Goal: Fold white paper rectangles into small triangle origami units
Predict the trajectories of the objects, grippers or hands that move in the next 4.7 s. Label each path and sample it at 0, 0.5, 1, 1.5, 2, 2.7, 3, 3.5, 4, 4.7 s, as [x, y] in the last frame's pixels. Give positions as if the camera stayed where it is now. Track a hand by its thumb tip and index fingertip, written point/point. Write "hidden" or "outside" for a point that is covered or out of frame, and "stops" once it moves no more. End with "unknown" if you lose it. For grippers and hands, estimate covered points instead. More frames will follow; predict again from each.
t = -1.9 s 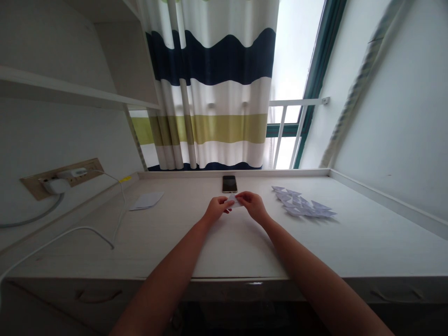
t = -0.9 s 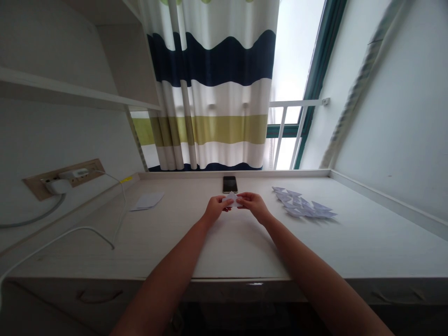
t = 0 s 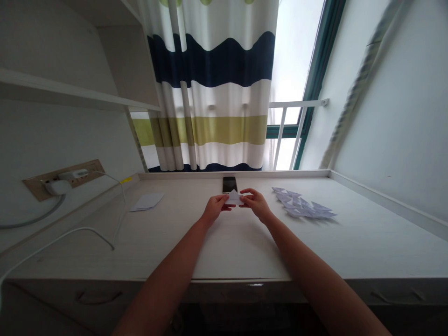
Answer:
left hand: [230, 195]/[233, 197] [228, 196]/[232, 197] [233, 201]/[232, 196] [233, 201]/[233, 197] [233, 201]/[232, 196] [234, 201]/[235, 200] [235, 201]/[236, 203] [234, 200]/[236, 202] [235, 206]/[236, 207] [239, 207]/[236, 203]

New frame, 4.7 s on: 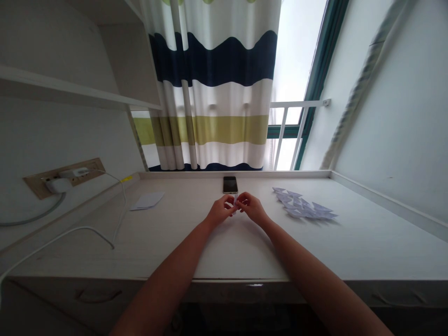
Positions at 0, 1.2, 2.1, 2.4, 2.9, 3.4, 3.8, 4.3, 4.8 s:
left hand: [240, 207]/[237, 203] [238, 205]/[234, 198] [240, 209]/[237, 200] [241, 209]/[238, 201] [241, 209]/[238, 201] [239, 206]/[236, 198] [236, 199]/[236, 200] stops

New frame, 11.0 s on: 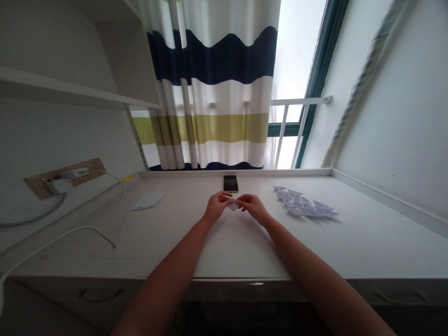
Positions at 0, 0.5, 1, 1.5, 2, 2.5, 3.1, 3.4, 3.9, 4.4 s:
small folded white paper: [233, 204] [234, 201] [236, 198] stops
right hand: [235, 202]/[236, 203] [237, 201]/[238, 199] [240, 199]/[241, 197] [240, 200]/[240, 199] [237, 199]/[238, 198] [236, 199]/[237, 199] [237, 199]/[239, 197] [238, 198]/[239, 195] stops

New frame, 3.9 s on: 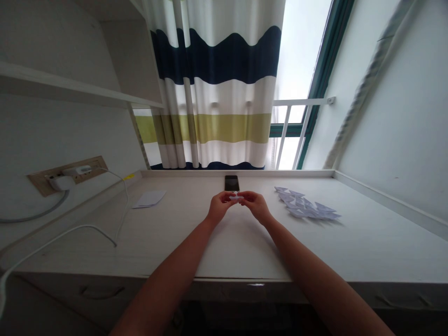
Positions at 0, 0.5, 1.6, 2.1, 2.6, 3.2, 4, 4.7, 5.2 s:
right hand: [238, 200]/[237, 196] [239, 198]/[238, 193] [247, 190]/[246, 182] [241, 196]/[241, 198] [240, 198]/[241, 197] [241, 197]/[241, 194] [237, 199]/[236, 195] [237, 200]/[234, 199] [238, 200]/[239, 195]

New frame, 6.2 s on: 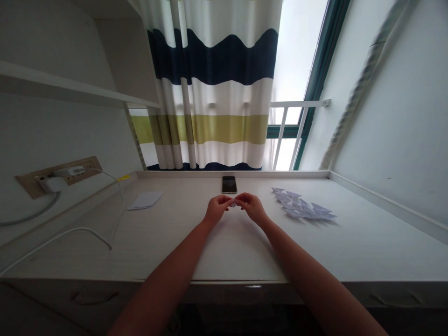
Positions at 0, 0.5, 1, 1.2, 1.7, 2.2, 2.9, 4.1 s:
left hand: [235, 201]/[234, 201] [228, 195]/[227, 194] [228, 194]/[228, 194] [232, 198]/[229, 196] [231, 197]/[226, 195] [235, 199]/[231, 196] [230, 195]/[233, 195] [234, 198]/[234, 195]
right hand: [235, 201]/[235, 201] [238, 197]/[240, 196] [240, 194]/[242, 196] [239, 195]/[242, 197] [238, 195]/[241, 196] [234, 200]/[235, 199] [237, 198]/[238, 197] [233, 202]/[234, 201]

